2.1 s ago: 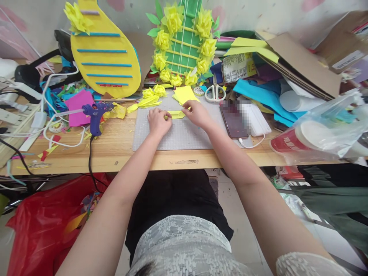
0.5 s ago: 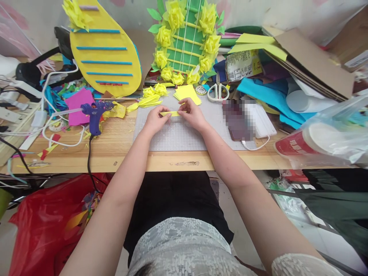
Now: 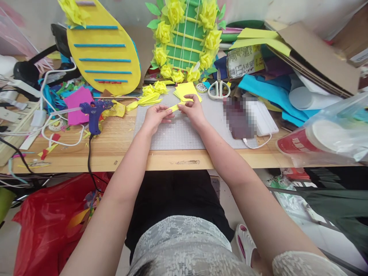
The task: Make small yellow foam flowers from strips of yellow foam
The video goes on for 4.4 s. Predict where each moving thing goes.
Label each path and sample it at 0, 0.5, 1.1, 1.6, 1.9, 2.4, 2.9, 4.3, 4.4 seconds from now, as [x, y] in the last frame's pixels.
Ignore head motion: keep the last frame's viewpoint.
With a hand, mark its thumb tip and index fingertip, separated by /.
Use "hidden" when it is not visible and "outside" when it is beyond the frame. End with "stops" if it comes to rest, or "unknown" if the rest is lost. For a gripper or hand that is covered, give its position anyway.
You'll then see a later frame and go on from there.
left hand: [173, 110]/[169, 109] [177, 111]/[174, 111] [178, 112]/[174, 111] [178, 111]/[173, 109] [178, 111]/[172, 108] [177, 113]/[175, 112] [176, 112]/[176, 114] [176, 111]/[174, 116] [176, 111]/[174, 117]
right hand: [175, 103]/[183, 98] [175, 101]/[181, 90] [174, 102]/[182, 93] [175, 102]/[184, 97] [171, 104]/[180, 99] [171, 103]/[181, 102] [173, 104]/[182, 102] [181, 99]/[190, 95] [181, 99]/[190, 96]

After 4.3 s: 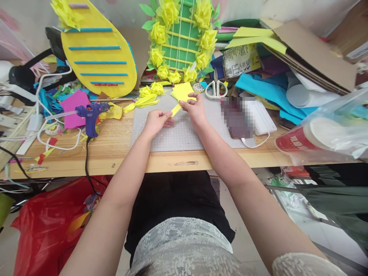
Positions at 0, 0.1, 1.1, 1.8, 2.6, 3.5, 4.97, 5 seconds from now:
folded yellow square sheet: hidden hidden [183, 92] [184, 94] [173, 116] stops
left hand: [173, 112]/[171, 117] [173, 112]/[171, 118] [147, 106]/[142, 94] [153, 113]/[153, 102] [162, 117]/[162, 109] [162, 115]/[159, 104] [173, 118]/[166, 114] [173, 119]/[166, 114]
right hand: [178, 100]/[188, 96] [178, 100]/[187, 97] [188, 106]/[186, 97] [190, 100]/[187, 91] [186, 118]/[183, 104] [186, 115]/[181, 107] [177, 117]/[178, 114] [178, 117]/[179, 114]

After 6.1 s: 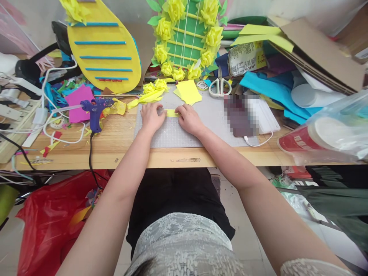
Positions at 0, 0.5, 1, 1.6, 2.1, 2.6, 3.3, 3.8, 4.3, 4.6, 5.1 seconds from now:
left hand: [164, 112]/[163, 109] [169, 117]/[167, 110] [166, 113]/[168, 116] [170, 110]/[164, 93] [169, 117]/[170, 112] [168, 121]/[170, 117] [168, 120]/[170, 117] [171, 118]/[172, 116] [172, 119]/[172, 117] [175, 118]/[172, 116] [162, 119]/[169, 115]
right hand: [181, 117]/[174, 114] [177, 117]/[174, 109] [181, 116]/[174, 105] [181, 114]/[173, 115] [178, 121]/[174, 120] [176, 115]/[177, 117] [175, 114]/[178, 116] [174, 114]/[178, 116] [180, 116]/[177, 112] [182, 115]/[177, 112] [181, 115]/[175, 116]

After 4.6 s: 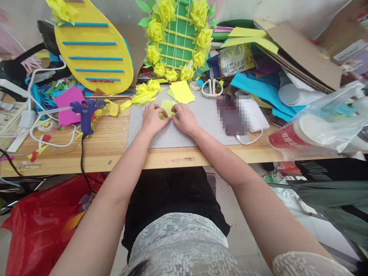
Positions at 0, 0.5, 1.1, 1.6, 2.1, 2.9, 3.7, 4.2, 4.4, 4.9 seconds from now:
left hand: [169, 118]/[166, 117] [156, 119]/[163, 115] [161, 121]/[167, 116] [160, 121]/[164, 119] [167, 120]/[167, 121] [168, 118]/[167, 119] [171, 121]/[170, 117] [169, 120]/[170, 117] [164, 119]/[170, 117] [155, 117]/[162, 112]
right hand: [176, 115]/[171, 112] [174, 115]/[169, 117] [176, 118]/[172, 118] [174, 118]/[170, 119] [176, 118]/[170, 118] [172, 119]/[170, 116] [174, 122]/[170, 119] [174, 120]/[170, 118] [174, 119]/[170, 118] [174, 123]/[169, 119]

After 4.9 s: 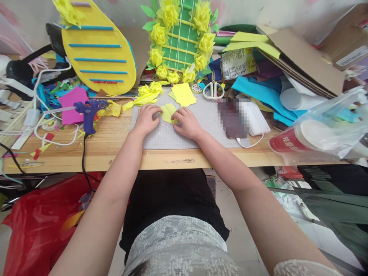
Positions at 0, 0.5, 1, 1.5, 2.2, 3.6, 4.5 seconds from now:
left hand: [157, 119]/[164, 113] [158, 119]/[164, 113] [161, 115]/[163, 110] [161, 121]/[168, 115] [160, 117]/[164, 107] [158, 120]/[164, 115] [164, 119]/[164, 119]
right hand: [175, 124]/[170, 121] [180, 117]/[173, 118] [178, 117]/[172, 116] [178, 115]/[171, 112] [169, 118]/[168, 118] [168, 116]/[168, 114] [175, 116]/[169, 114]

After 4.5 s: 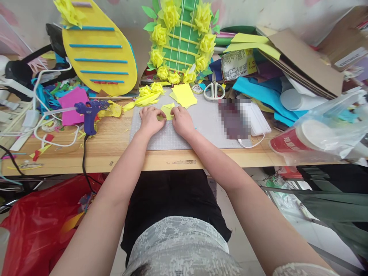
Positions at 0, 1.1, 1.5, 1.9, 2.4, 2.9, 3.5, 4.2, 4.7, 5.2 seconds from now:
left hand: [165, 120]/[165, 119] [157, 121]/[164, 116] [162, 117]/[166, 116] [163, 123]/[168, 112] [166, 125]/[169, 119] [168, 120]/[168, 120] [165, 121]/[168, 119] [168, 116]/[167, 119] stops
right hand: [176, 116]/[169, 115] [171, 118]/[167, 118] [177, 118]/[169, 117] [178, 117]/[171, 117] [176, 117]/[170, 116] [172, 122]/[169, 119] stops

